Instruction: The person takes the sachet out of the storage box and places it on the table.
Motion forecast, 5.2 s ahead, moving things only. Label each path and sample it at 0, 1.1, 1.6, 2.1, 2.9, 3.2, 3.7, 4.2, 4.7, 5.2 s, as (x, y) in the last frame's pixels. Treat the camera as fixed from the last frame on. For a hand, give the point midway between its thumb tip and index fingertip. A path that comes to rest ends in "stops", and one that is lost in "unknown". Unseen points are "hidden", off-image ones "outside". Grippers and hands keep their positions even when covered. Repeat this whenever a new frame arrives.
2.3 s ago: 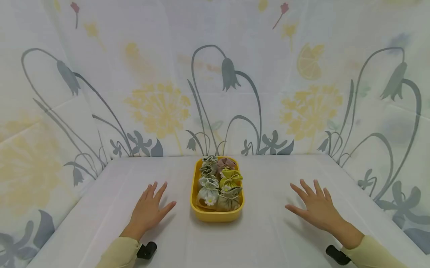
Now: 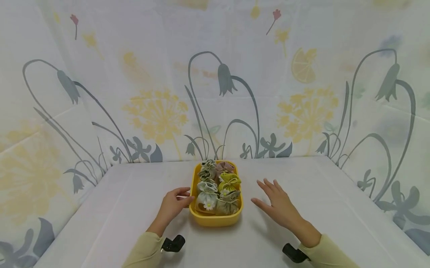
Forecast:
olive-beige sachet with daisy: (227, 203) (227, 203) (227, 202) (226, 201) (234, 193) (243, 188) (251, 177) (254, 173) stops
right hand: (256, 189) (237, 190) (235, 191) (234, 185) (244, 174) (252, 170) (261, 160) (264, 157) (264, 156) (264, 161)

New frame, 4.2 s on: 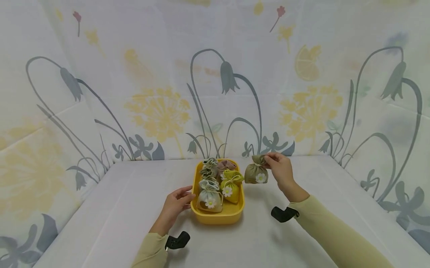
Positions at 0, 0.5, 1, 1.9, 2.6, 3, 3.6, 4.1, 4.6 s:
right hand: (266, 156) (266, 155) (267, 160) (272, 169) (257, 181) (252, 182) (244, 176) (236, 174) (231, 176)

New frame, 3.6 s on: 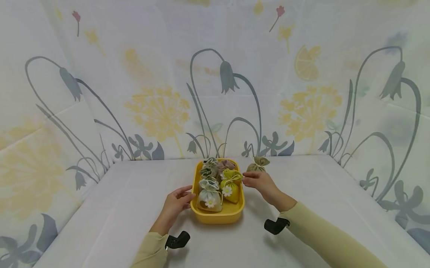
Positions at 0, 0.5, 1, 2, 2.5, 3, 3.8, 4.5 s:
yellow sachet with daisy: (231, 187) (229, 189) (227, 191) (228, 186) (236, 193) (254, 196) (277, 183) (280, 173)
right hand: (244, 176) (236, 174) (231, 176) (234, 169) (244, 174) (261, 177) (285, 164) (288, 157)

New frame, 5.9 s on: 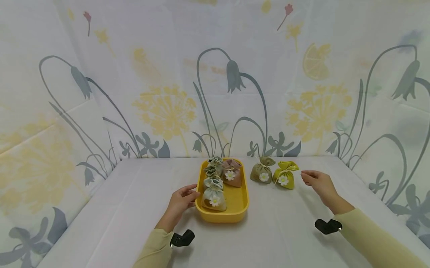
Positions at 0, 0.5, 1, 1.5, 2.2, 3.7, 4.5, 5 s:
right hand: (301, 171) (298, 178) (291, 184) (279, 185) (265, 180) (245, 159) (234, 163) (234, 163)

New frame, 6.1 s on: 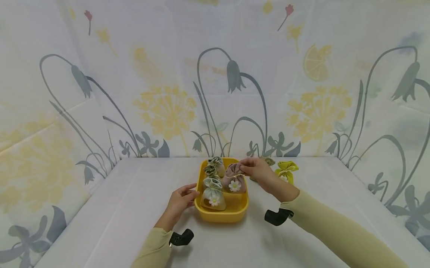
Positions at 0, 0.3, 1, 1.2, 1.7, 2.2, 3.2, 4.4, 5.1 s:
dusty pink sachet with daisy: (234, 180) (238, 185) (256, 189) (260, 187) (266, 182) (264, 183) (265, 180) stops
right hand: (241, 166) (246, 169) (264, 173) (268, 170) (274, 166) (271, 168) (279, 175) (251, 183) (226, 179)

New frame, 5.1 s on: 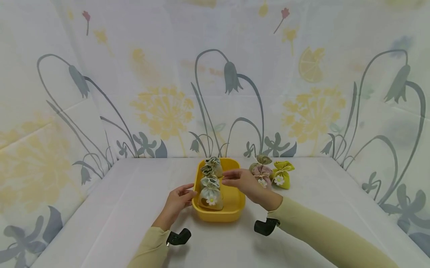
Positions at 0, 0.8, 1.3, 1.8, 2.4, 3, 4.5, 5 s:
pale blue sachet with daisy: (211, 195) (210, 198) (211, 199) (220, 199) (247, 204) (279, 197) (285, 188) (285, 188)
right hand: (224, 178) (210, 184) (215, 184) (227, 180) (255, 184) (289, 180) (301, 174) (292, 177)

